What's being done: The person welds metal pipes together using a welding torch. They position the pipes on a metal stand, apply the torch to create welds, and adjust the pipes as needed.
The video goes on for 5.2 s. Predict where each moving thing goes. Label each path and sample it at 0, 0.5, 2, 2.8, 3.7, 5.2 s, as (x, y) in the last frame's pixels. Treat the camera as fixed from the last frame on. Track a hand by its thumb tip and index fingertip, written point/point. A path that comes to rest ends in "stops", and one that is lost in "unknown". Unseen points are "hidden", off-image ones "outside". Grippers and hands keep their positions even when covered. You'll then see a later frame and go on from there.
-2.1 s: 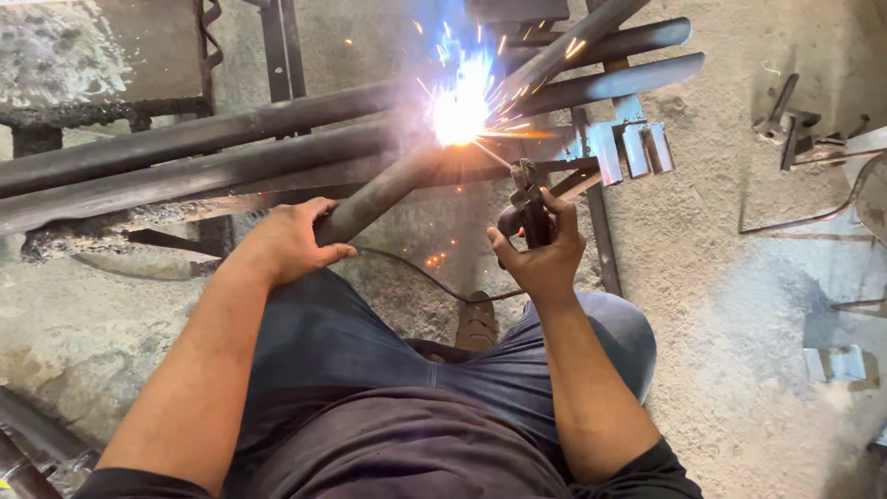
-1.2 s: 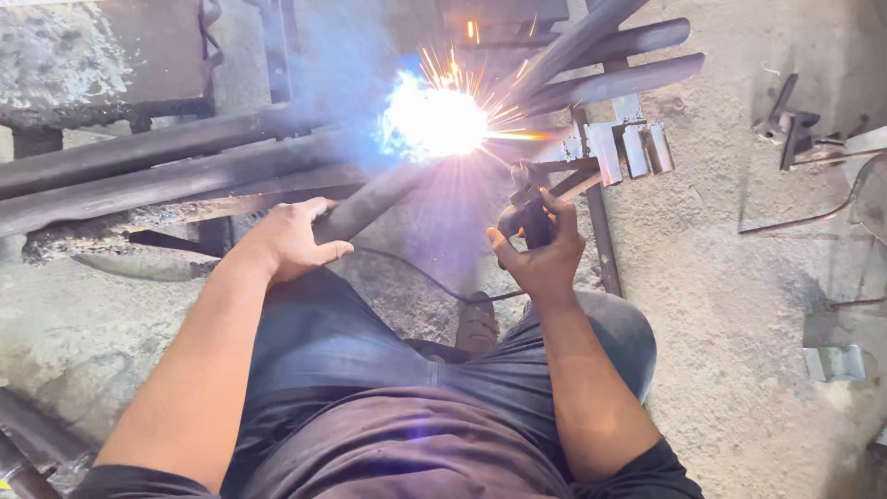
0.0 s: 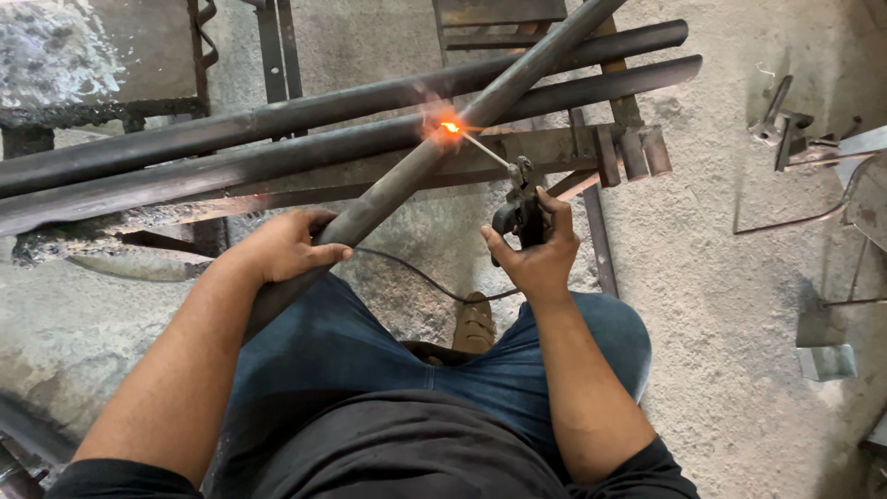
left hand: (348, 257)/(335, 221) (346, 261)/(337, 227) (345, 259)/(335, 212) (345, 260)/(341, 216) (339, 259)/(339, 228) (338, 255)/(333, 202)

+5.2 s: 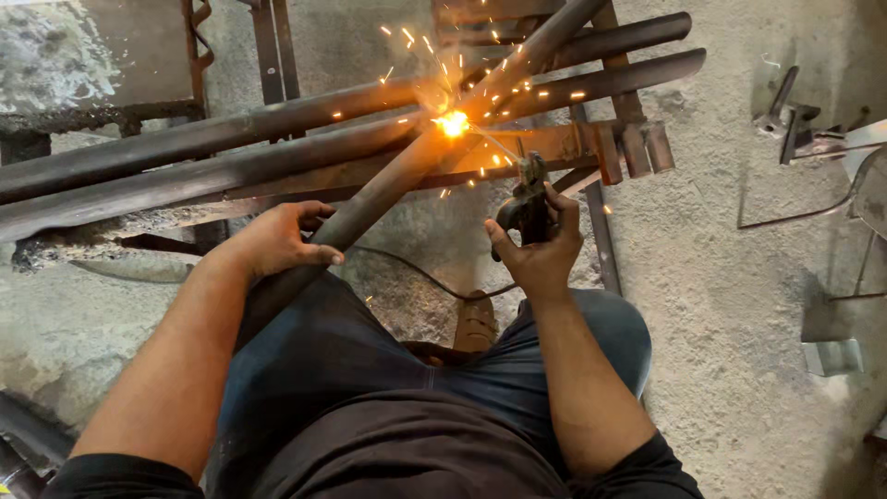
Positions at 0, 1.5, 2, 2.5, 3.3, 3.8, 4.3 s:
welding torch (black electrode holder): (529, 202) (573, 206) (653, 318) (627, 428) hidden hidden hidden
long dark steel pipe with weld seam: (431, 144) (442, 139) (440, 125) (458, 131) (442, 189) (431, 220) (387, 257)
left hand: (338, 262)/(332, 209) (339, 252)/(331, 209) (337, 231)/(345, 218) (352, 246)/(342, 203) (280, 329)/(279, 272) (261, 394)/(254, 319) (221, 472)/(200, 398)
right hand: (488, 222)/(539, 187) (554, 203)/(589, 185) (703, 302)/(659, 284) (639, 394)/(632, 409) (661, 190)/(635, 187) (583, 131)/(552, 153) (504, 131)/(485, 135)

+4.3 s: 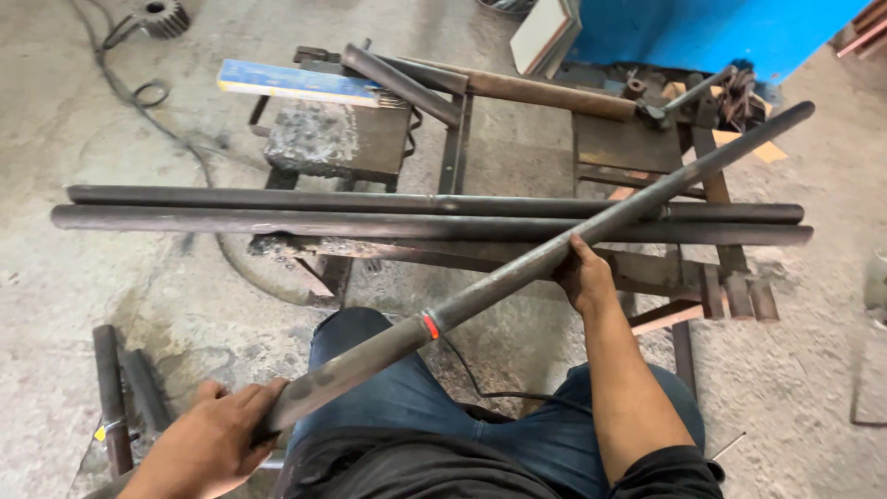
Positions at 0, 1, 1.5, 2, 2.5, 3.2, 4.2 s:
long dark steel pipe with weld seam: (457, 308) outside outside outside outside outside (134, 377)
left hand: (275, 443)/(284, 374) outside outside outside outside (145, 484)/outside (293, 295)/(290, 292)
right hand: (576, 235)/(559, 237) (25, 486)/outside (121, 362)/(90, 330) (335, 265)/(327, 253) (356, 233)/(350, 226) (344, 237)/(334, 225) (523, 317)/(524, 299)

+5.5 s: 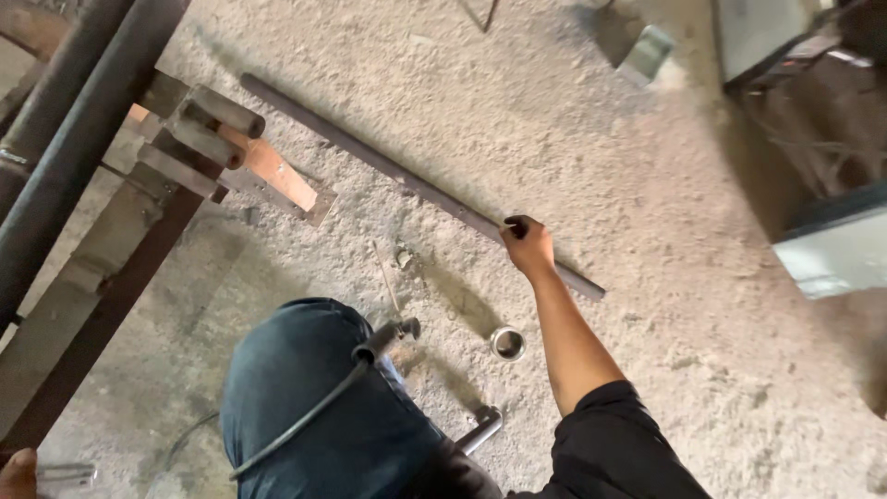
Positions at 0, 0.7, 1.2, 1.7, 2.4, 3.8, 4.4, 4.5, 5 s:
dark gray steel pipe: (420, 187) (470, 178) (487, 234) (528, 245) (733, 159) (462, 194) (447, 176) (453, 176) (460, 186)
right hand: (502, 227)/(508, 221) (533, 249)/(551, 215) (522, 298)/(541, 280) (561, 356)/(582, 346) (815, 33)/(822, 35) (427, 210)/(439, 233) (404, 251)/(382, 192) (411, 252)/(369, 189) (411, 245)/(376, 197)

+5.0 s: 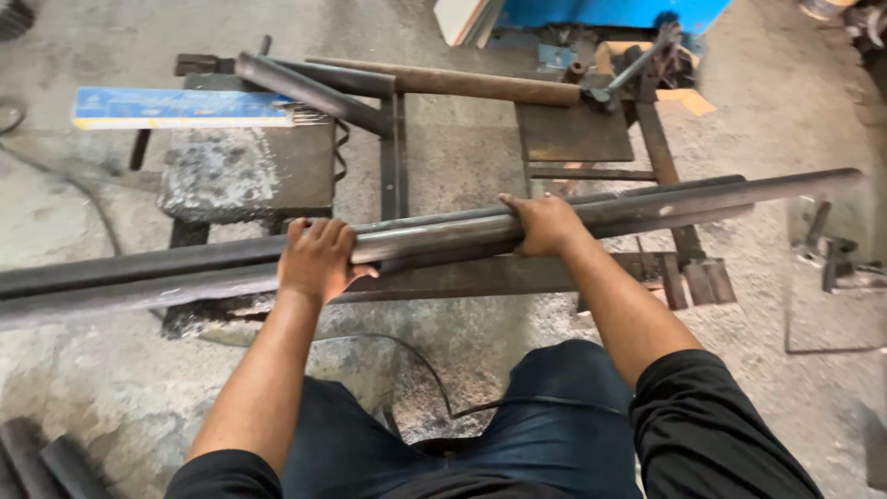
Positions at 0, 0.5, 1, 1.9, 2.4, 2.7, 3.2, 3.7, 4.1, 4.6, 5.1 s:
welding torch (black electrode holder): (549, 465) (549, 465) (549, 465) (686, 484) (699, 385) (612, 312) (598, 296) (588, 288) stops
dark gray steel pipe: (596, 213) (583, 213) (579, 212) (581, 211) (577, 214) (574, 211) (559, 208) (554, 205) stops
left hand: (375, 272)/(348, 238) (366, 287)/(351, 227) (356, 285)/(346, 224) (350, 285)/(334, 224) (345, 284)/(328, 221) (342, 286)/(325, 223) stops
right hand: (519, 254)/(501, 194) (509, 258)/(497, 205) (502, 307)/(517, 253) (700, 480)/(637, 474) (724, 363)/(706, 358) (564, 307)/(600, 294) (550, 304)/(588, 281) (545, 298)/(583, 275) stops

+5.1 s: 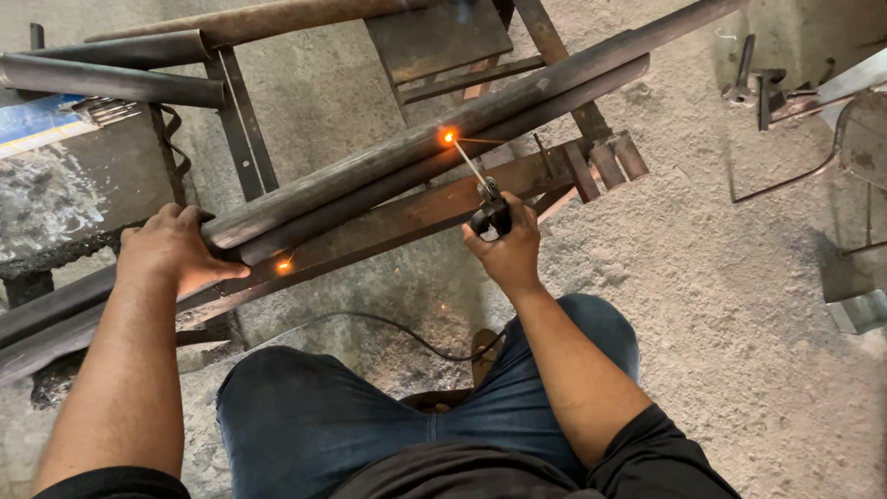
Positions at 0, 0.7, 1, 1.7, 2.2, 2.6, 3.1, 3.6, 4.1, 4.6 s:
welding torch (black electrode holder): (491, 212) (490, 211) (496, 207) (490, 209) (538, 227) (616, 321) (622, 358) hidden hidden hidden
dark gray steel pipe: (455, 126) (457, 127) (453, 125) (456, 125) (461, 128) (470, 124) (471, 129) (473, 142) (441, 161) (455, 154)
left hand: (246, 279)/(202, 216) (251, 278)/(206, 218) (247, 280)/(207, 220) (252, 278)/(204, 220) (254, 275)/(213, 218) (253, 270)/(212, 212) (247, 281)/(209, 221) (248, 292)/(212, 233) (256, 297)/(222, 235) (246, 303)/(219, 245)
right hand: (464, 229)/(497, 195) (466, 230)/(492, 200) (468, 223)/(497, 195) (467, 228)/(493, 194) (540, 206)/(540, 201) (643, 304)/(620, 289) (633, 360)/(614, 370) (387, 278)/(385, 237) (322, 231)/(307, 194) (367, 212)/(354, 175)

